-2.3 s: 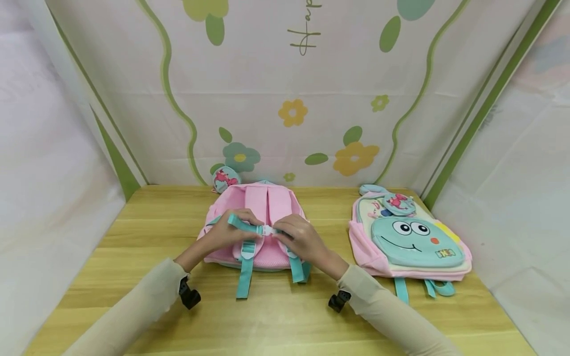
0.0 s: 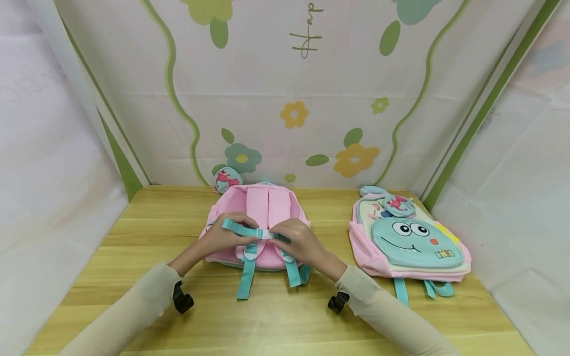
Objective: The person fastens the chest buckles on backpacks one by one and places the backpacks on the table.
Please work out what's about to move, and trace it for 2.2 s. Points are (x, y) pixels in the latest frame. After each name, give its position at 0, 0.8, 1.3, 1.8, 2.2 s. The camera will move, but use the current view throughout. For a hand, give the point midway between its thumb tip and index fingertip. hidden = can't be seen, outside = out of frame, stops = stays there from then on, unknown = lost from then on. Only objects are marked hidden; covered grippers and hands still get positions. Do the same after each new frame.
left hand: (256, 237) (248, 237) (239, 236) (242, 220) unknown

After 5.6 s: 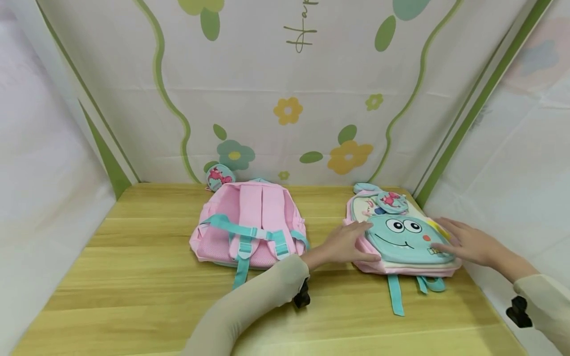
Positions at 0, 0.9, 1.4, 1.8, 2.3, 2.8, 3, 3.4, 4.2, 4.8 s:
pink backpack with teal cartoon face pocket: (401, 233) (400, 234) (401, 234) (401, 234) (401, 234) (400, 231) (400, 231) (402, 228) (399, 218) (388, 212)
left hand: (379, 242) (377, 247) (376, 248) (374, 250) (373, 250) (370, 248) (369, 248) (368, 248) (362, 246) (361, 248)
right hand: (438, 234) (443, 250) (444, 256) (445, 254) (444, 251) (442, 247) (445, 243) (448, 231) (438, 200) (416, 184)

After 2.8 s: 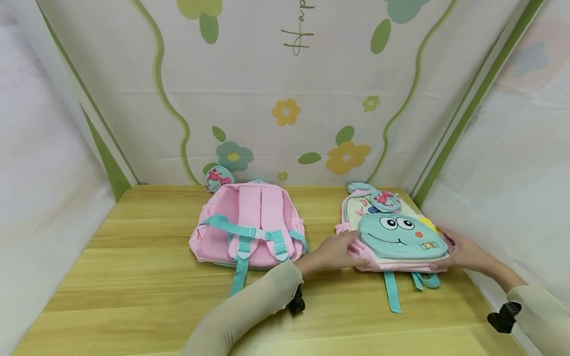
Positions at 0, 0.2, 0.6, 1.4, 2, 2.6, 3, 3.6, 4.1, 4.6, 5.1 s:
pink backpack with teal cartoon face pocket: (395, 230) (396, 230) (397, 227) (395, 217) (384, 212) (370, 206) (363, 206) (353, 208) (346, 211) (343, 213) (342, 213)
left hand: (367, 247) (366, 247) (364, 247) (359, 245) (358, 247) (354, 246) (348, 238) (340, 202) (342, 174) stops
right hand: (437, 245) (439, 241) (442, 230) (432, 200) (410, 184) (384, 177) (371, 175) (355, 180) (341, 182) stops

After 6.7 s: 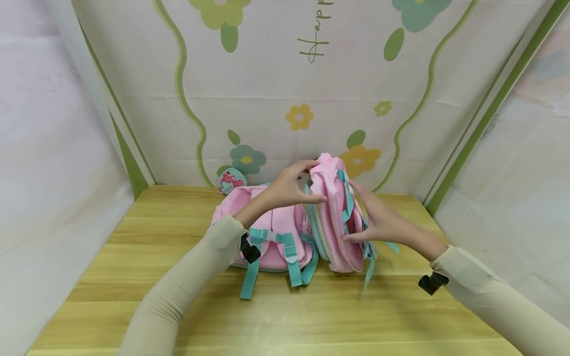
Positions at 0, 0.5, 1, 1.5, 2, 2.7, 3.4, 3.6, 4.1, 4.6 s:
pink backpack with teal cartoon face pocket: (338, 215) (331, 216) (329, 218) (329, 220) (329, 221) (337, 225) (357, 228) (361, 229) (364, 231) (367, 231)
left hand: (323, 181) (311, 183) (305, 185) (302, 187) (299, 190) (304, 203) (321, 219) (326, 224) (329, 231) (331, 239)
right hand: (346, 209) (349, 223) (357, 235) (360, 241) (363, 244) (373, 248) (394, 253) (398, 254) (407, 253) (411, 250)

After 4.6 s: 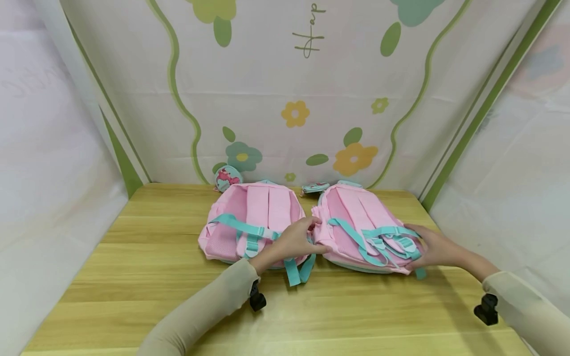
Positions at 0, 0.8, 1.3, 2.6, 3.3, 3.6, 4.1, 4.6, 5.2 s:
left hand: (327, 237) (327, 241) (328, 238) (329, 245) (346, 232) (364, 231) (388, 236) (397, 236) (397, 238)

